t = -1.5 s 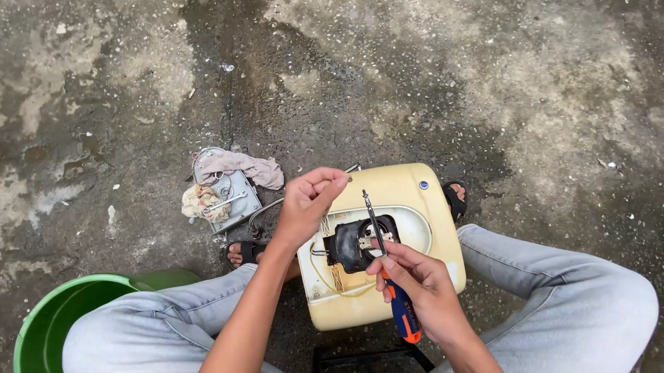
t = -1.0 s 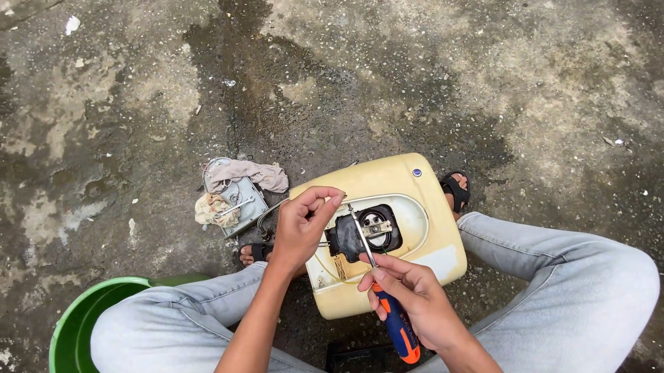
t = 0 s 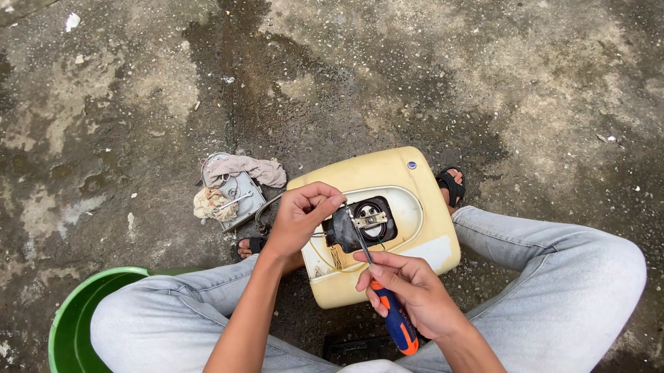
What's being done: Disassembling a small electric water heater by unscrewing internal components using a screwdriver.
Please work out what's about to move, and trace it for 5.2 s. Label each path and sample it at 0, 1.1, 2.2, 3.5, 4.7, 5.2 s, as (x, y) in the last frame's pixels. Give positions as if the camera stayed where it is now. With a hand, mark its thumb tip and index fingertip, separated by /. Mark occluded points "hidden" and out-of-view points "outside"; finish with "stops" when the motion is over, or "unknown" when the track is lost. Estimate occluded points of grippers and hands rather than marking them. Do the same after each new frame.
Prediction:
blue and orange screwdriver: (381, 290) (405, 310) (403, 298) (410, 276) (407, 291) (388, 285)
small metal screw: (344, 203) (366, 241) (371, 234) (374, 233) hidden (346, 238)
left hand: (340, 198)/(343, 203) (362, 239)/(364, 239) (367, 232)/(370, 227) (371, 233)/(368, 228) (335, 208)/(356, 212) (343, 234)/(338, 195)
right hand: (374, 270)/(354, 257) (396, 295)/(378, 284) (397, 284)/(381, 270) (404, 276)/(397, 258) (399, 279)/(386, 263) (390, 291)/(378, 277)

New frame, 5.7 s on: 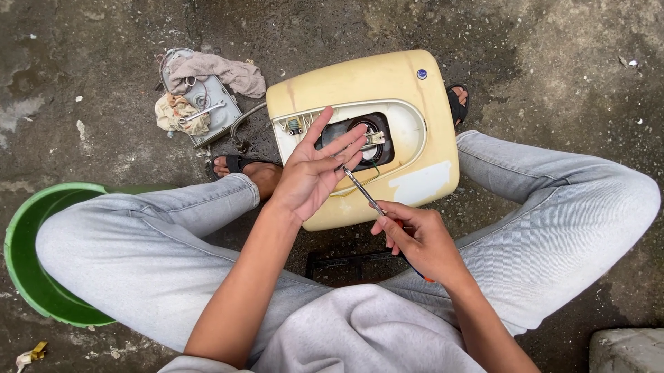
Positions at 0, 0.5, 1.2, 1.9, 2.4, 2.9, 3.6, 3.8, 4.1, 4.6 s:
blue and orange screwdriver: (382, 214) (383, 214) (392, 229) (424, 206) (435, 167) (433, 151) (418, 148) stops
small metal screw: (342, 167) (343, 167) (358, 156) (378, 146) (389, 141) (383, 137) stops
left hand: (343, 162)/(332, 110) (347, 162)/(338, 111) (362, 152)/(362, 153) (369, 145)/(377, 143) (373, 158)/(381, 140) (366, 152)/(380, 136) (375, 148)/(377, 137) (376, 148)/(378, 138) (380, 146)/(382, 139) (374, 144)/(373, 142)
right hand: (383, 221)/(372, 203) (385, 220)/(372, 202) (386, 217)/(369, 203) (416, 222)/(412, 177) (440, 179)/(424, 162) (442, 162)/(421, 149) (424, 161)/(408, 148) (423, 160)/(408, 147) stops

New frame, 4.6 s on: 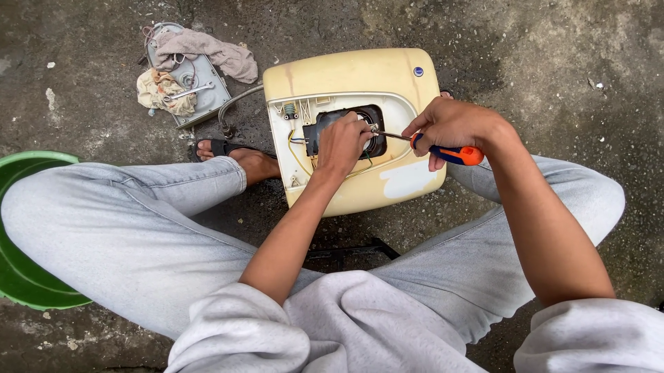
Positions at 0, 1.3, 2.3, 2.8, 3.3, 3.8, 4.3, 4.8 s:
blue and orange screwdriver: (418, 140) (426, 143) (416, 108) stops
left hand: (369, 135)/(367, 134) (371, 142)/(375, 132) (379, 135)/(370, 125) (372, 158)/(361, 174) (378, 147)/(372, 151) (370, 142)/(367, 152) (369, 142)/(368, 155) (371, 143)/(370, 158)
right hand: (422, 154)/(409, 138) (419, 148)/(408, 142) (441, 107)/(424, 85) (433, 118)/(411, 84) (416, 106)/(425, 77) (415, 107)/(426, 90) (413, 110)/(419, 89) (411, 109)/(414, 83)

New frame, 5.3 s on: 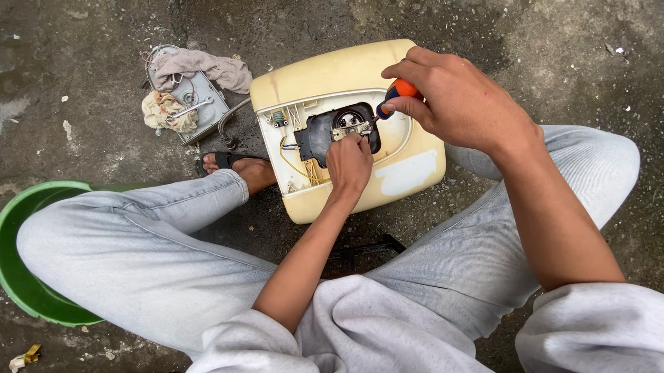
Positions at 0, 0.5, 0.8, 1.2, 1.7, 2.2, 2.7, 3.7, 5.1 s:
left hand: (361, 141)/(362, 155) (357, 140)/(360, 155) (359, 141)/(359, 159) (356, 141)/(359, 156) (357, 139)/(358, 154) (358, 139)/(355, 159) (361, 141)/(366, 157) (367, 136)/(362, 150) (371, 131)/(361, 142)
right hand: (387, 105)/(384, 77) (387, 100)/(386, 69) (389, 100)/(385, 68) (391, 100)/(388, 65) (391, 102)/(385, 66) (396, 101)/(385, 67) (372, 83)/(421, 69) (388, 111)/(389, 72) (364, 120)/(384, 75)

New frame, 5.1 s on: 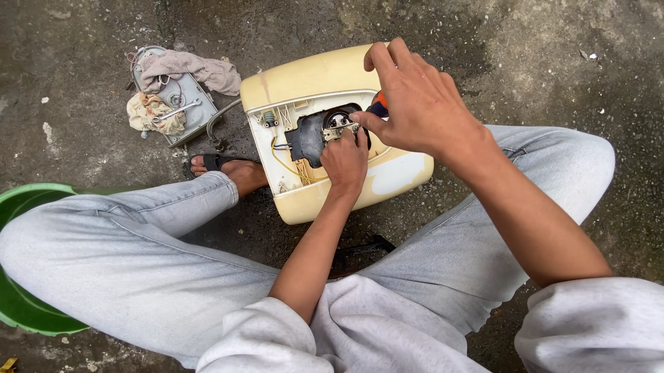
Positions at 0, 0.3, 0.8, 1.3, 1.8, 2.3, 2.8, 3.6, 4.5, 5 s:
left hand: (360, 131)/(350, 142) (360, 131)/(352, 141) (361, 131)/(356, 140) (361, 130)/(359, 143) (367, 134)/(360, 147) (367, 141)/(366, 146) (369, 140)/(347, 129) (367, 137)/(353, 125) (367, 133)/(357, 132) (367, 141)/(356, 130)
right hand: (354, 118)/(373, 74) (373, 111)/(373, 77) (360, 96)/(375, 74) (361, 99)/(380, 78) (360, 99)/(377, 80) (357, 97)/(377, 80) (360, 96)/(377, 80) (348, 95)/(397, 80) (362, 101)/(385, 83) (365, 103)/(388, 84)

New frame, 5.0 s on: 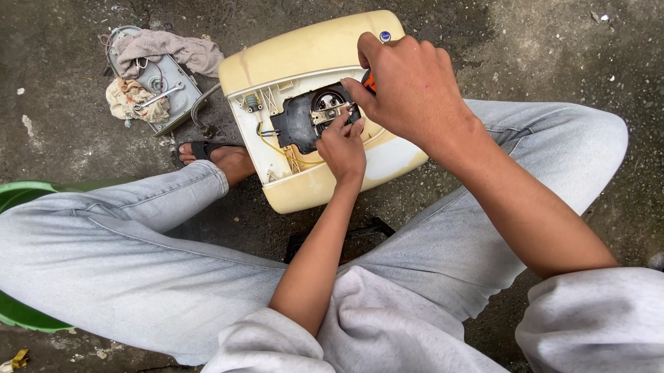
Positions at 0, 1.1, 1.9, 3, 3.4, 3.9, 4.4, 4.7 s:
blue and orange screwdriver: (366, 84) (362, 86) (369, 81) (366, 85) (370, 87) (370, 75) (369, 80) (362, 98)
right hand: (351, 83)/(376, 61) (342, 86)/(371, 64) (339, 87)/(364, 39) (357, 100)/(346, 34) (365, 97)/(352, 28) (332, 79)/(357, 22) (343, 93)/(356, 16) (359, 87)/(365, 15)

